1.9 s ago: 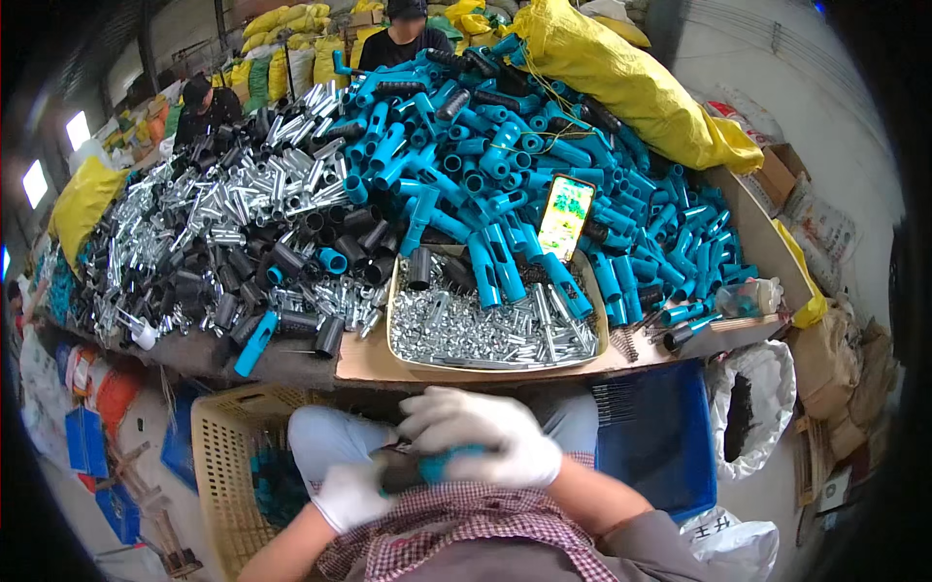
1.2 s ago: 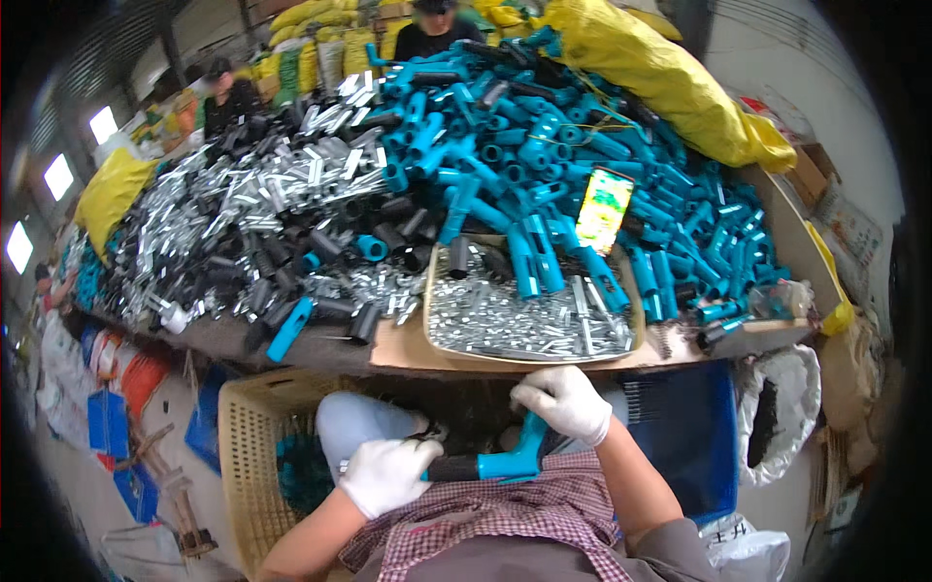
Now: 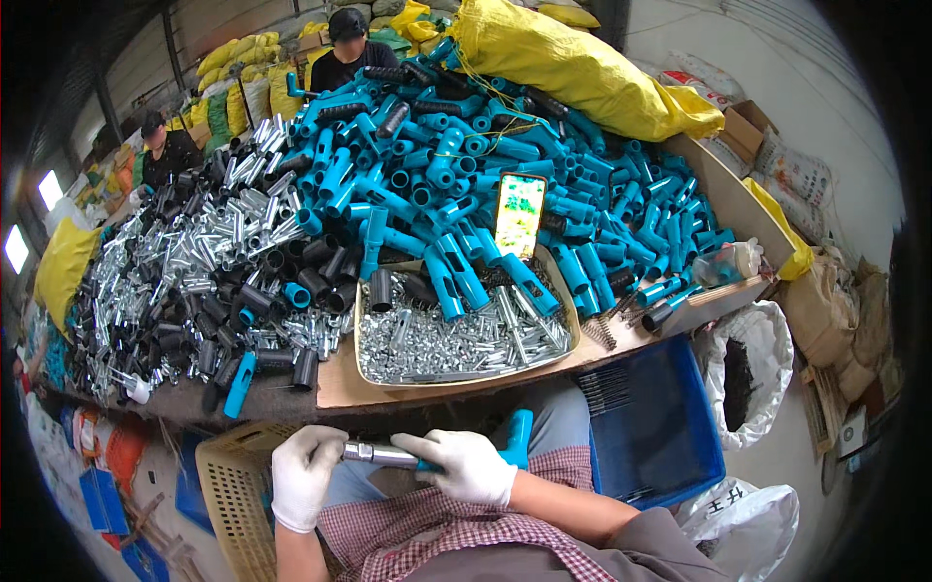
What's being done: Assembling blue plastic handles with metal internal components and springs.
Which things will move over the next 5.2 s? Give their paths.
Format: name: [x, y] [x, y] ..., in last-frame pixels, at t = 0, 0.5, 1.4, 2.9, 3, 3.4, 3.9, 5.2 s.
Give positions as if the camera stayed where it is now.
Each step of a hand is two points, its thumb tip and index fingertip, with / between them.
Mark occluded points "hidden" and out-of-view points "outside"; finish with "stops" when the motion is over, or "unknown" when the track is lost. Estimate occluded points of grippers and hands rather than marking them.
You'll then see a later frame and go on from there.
teal and black pistol-grip handle assembly: [444, 458] [454, 473] [457, 475] [417, 481] [422, 465] [424, 478] [431, 468] hidden
small silver metal nozzle: [354, 451] [375, 483] [369, 484] hidden hidden hidden hidden hidden
left hand: [333, 449]/[339, 442] [384, 493]/[379, 483] [386, 502]/[386, 489] [402, 511]/[395, 469] [415, 498]/[408, 463] [426, 496]/[414, 472] [438, 484]/[428, 462] [438, 473]/[432, 466]
right hand: [422, 477]/[396, 436] [424, 495]/[411, 466] [424, 498]/[414, 469] [452, 420]/[447, 422] [438, 422]/[438, 419] [474, 473]/[475, 471] [411, 456]/[415, 458] [425, 439]/[428, 436]

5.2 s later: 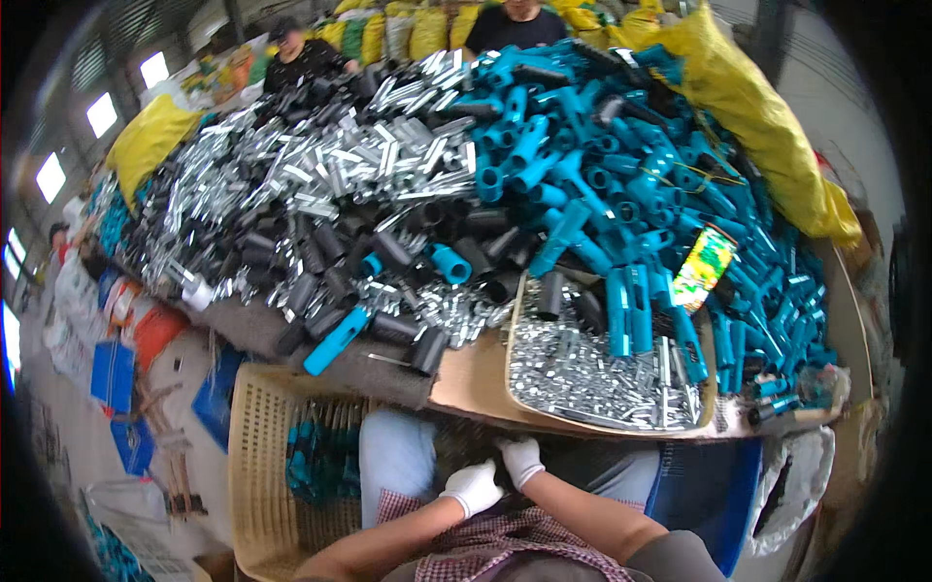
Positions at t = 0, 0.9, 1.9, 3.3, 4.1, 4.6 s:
slotted silver metal tube: hidden hidden hidden hidden [451, 471] [534, 496]
left hand: [497, 481]/[491, 470] [305, 460]/[296, 456] [401, 283]/[403, 264] [455, 200]/[433, 176] [472, 493]/[467, 453] [520, 519]/[517, 466]
right hand: [493, 439]/[495, 436] [570, 454]/[560, 451] [537, 462]/[518, 451] [511, 478]/[490, 469] [497, 496]/[502, 468] [546, 508]/[501, 491]

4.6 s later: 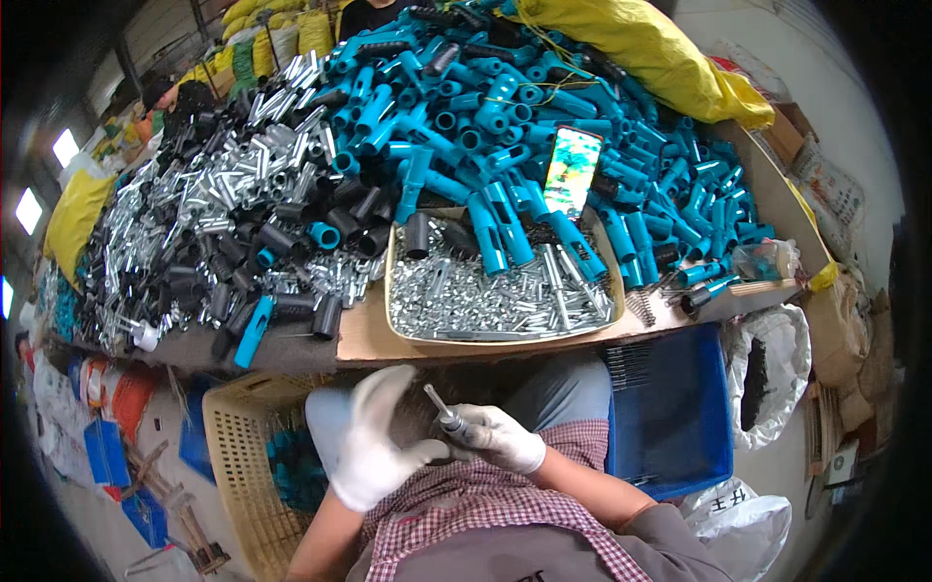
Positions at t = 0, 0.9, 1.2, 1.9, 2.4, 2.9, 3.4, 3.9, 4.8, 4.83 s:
slotted silver metal tube: [457, 428] [376, 393] [441, 414] [461, 436] [467, 430] [465, 410] [389, 416] [395, 423] [403, 451] [403, 451]
thin metal rod with spring: hidden hidden hidden hidden hidden [563, 400] [446, 429] [454, 420] stops
coil spring: hidden [479, 375] [488, 419] hidden hidden hidden hidden hidden hidden hidden
left hand: [444, 451]/[417, 397] [326, 393]/[319, 356] [421, 420]/[415, 387] [457, 450]/[456, 429] [461, 444]/[460, 418] [467, 438]/[455, 405] [397, 441]/[377, 410] [406, 449]/[387, 412] [403, 469]/[395, 443] [404, 470]/[396, 444]
right hand: [467, 436]/[429, 432] [506, 386]/[510, 361] [500, 418]/[491, 393] [632, 392]/[631, 386] [617, 393]/[619, 394] [586, 395]/[584, 385] [448, 438]/[445, 426] [470, 421]/[471, 413] [468, 431]/[465, 413] [468, 432]/[464, 414]

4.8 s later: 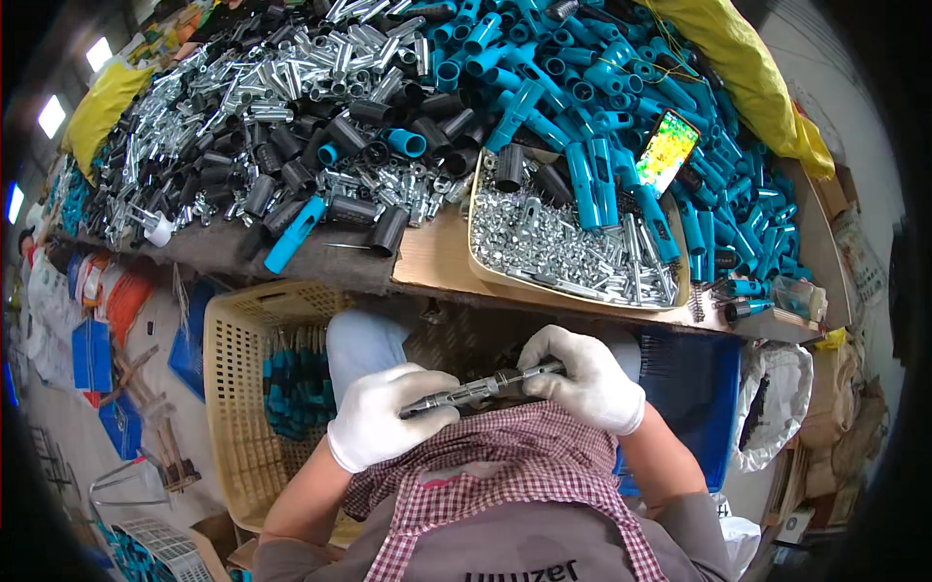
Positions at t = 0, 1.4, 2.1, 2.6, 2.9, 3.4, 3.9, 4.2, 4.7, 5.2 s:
slotted silver metal tube: [454, 394] [480, 392] [360, 380] [328, 366] [394, 370] [482, 395] hidden hidden hidden hidden
teal slotted plastic sleeve: [296, 234] [296, 234] [296, 240] [346, 193] [498, 356] [543, 393] [518, 418] [508, 421] [522, 391] [482, 397]
left hand: [450, 416]/[448, 385] [474, 413]/[474, 384] [367, 400]/[355, 376] [334, 386]/[322, 358] [393, 394]/[387, 363] [491, 421]/[494, 379] [500, 448]/[501, 407] [522, 441]/[526, 393] [509, 421]/[513, 377] [483, 418]/[480, 378]
right hand: [531, 385]/[531, 365] [534, 369]/[496, 362] [312, 234]/[310, 231] [344, 226]/[342, 188] [513, 373]/[497, 331] [553, 416]/[542, 371] [532, 420]/[518, 383] [516, 419]/[500, 383] [596, 254]/[597, 255] [520, 392]/[512, 382]

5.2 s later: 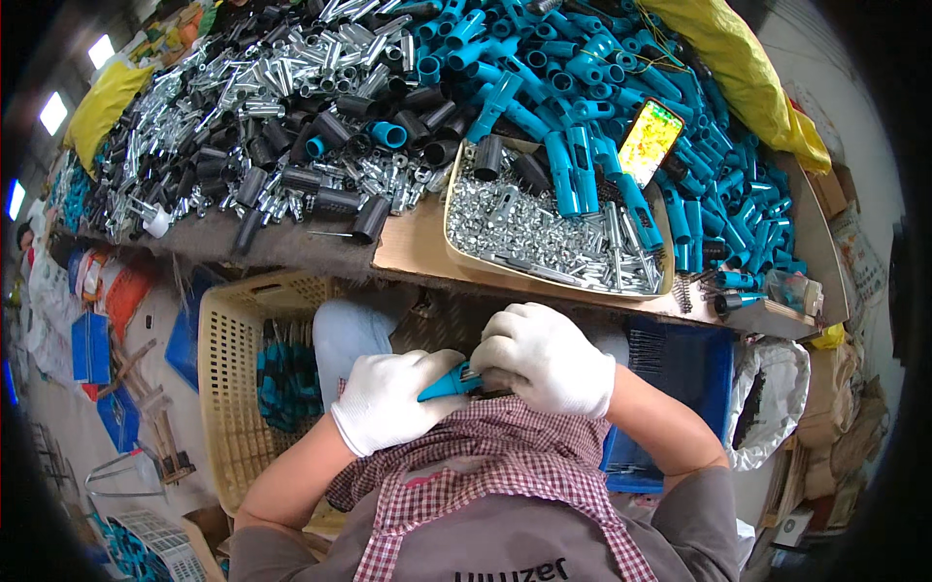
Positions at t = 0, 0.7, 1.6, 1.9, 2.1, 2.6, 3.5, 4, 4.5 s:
slotted silver metal tube: hidden hidden hidden hidden [295, 349] [316, 361] [399, 357] [448, 371] hidden
teal slotted plastic sleeve: [454, 381] [458, 402] [387, 377] [322, 339] [302, 323] [337, 341] [436, 366] [521, 378] [527, 383]
black plastic sleeve: hidden hidden hidden hidden hidden hidden [386, 237] [498, 186] [498, 186]
left hand: [457, 404]/[455, 363] [461, 417]/[456, 382] [402, 403]/[399, 367] [313, 359]/[321, 330] [291, 337]/[300, 312] [299, 335]/[292, 337] [383, 294]/[388, 258] [464, 392]/[472, 351] [492, 409]/[512, 366]
right hand: [493, 376]/[484, 366] [480, 390]/[482, 369] [401, 401]/[413, 383] [354, 367]/[369, 359] [337, 353]/[354, 351] [344, 354]/[360, 361] [438, 387]/[449, 374] [518, 410]/[521, 375] [513, 402]/[523, 378]

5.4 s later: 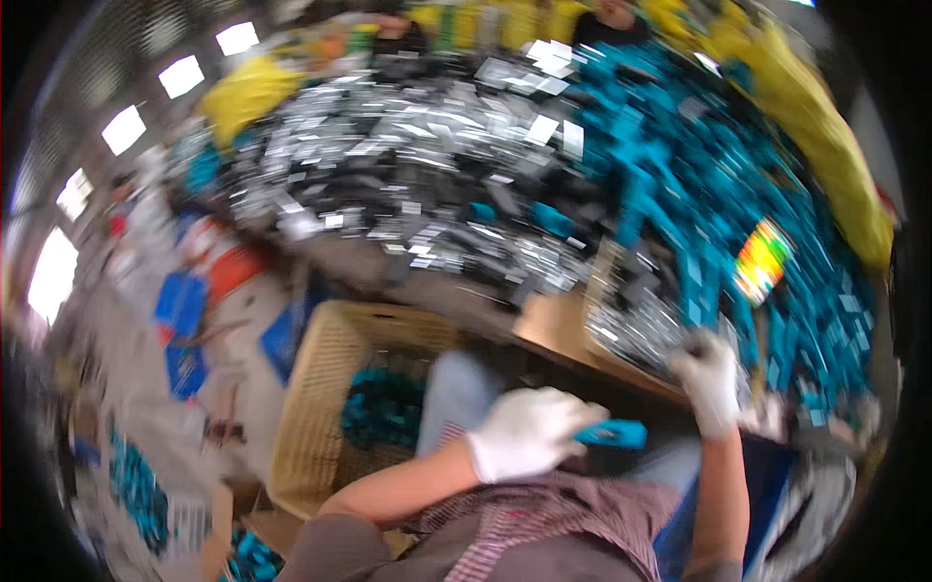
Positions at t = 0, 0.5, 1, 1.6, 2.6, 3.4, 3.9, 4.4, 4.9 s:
slotted silver metal tube: hidden hidden hidden hidden [517, 429] [561, 455] [547, 466] [476, 430] [467, 433]
teal slotted plastic sleeve: [606, 434] [601, 439] [605, 440] [619, 429] [541, 362] [603, 395] [597, 410] [489, 360] [489, 367]
left hand: [576, 453]/[600, 411] [582, 449]/[622, 395] [594, 466]/[613, 414] [598, 455]/[612, 417] [535, 378]/[534, 351] [591, 413]/[596, 387] [582, 431]/[589, 403] [475, 374]/[490, 356] [480, 380]/[491, 362]
right hand: [668, 363]/[669, 361] [615, 448]/[616, 417] [625, 448]/[621, 425] [688, 348]/[689, 342] [657, 346]/[665, 344] [620, 410]/[629, 403] [596, 419]/[611, 388] [519, 329]/[526, 312] [523, 296]/[542, 263]

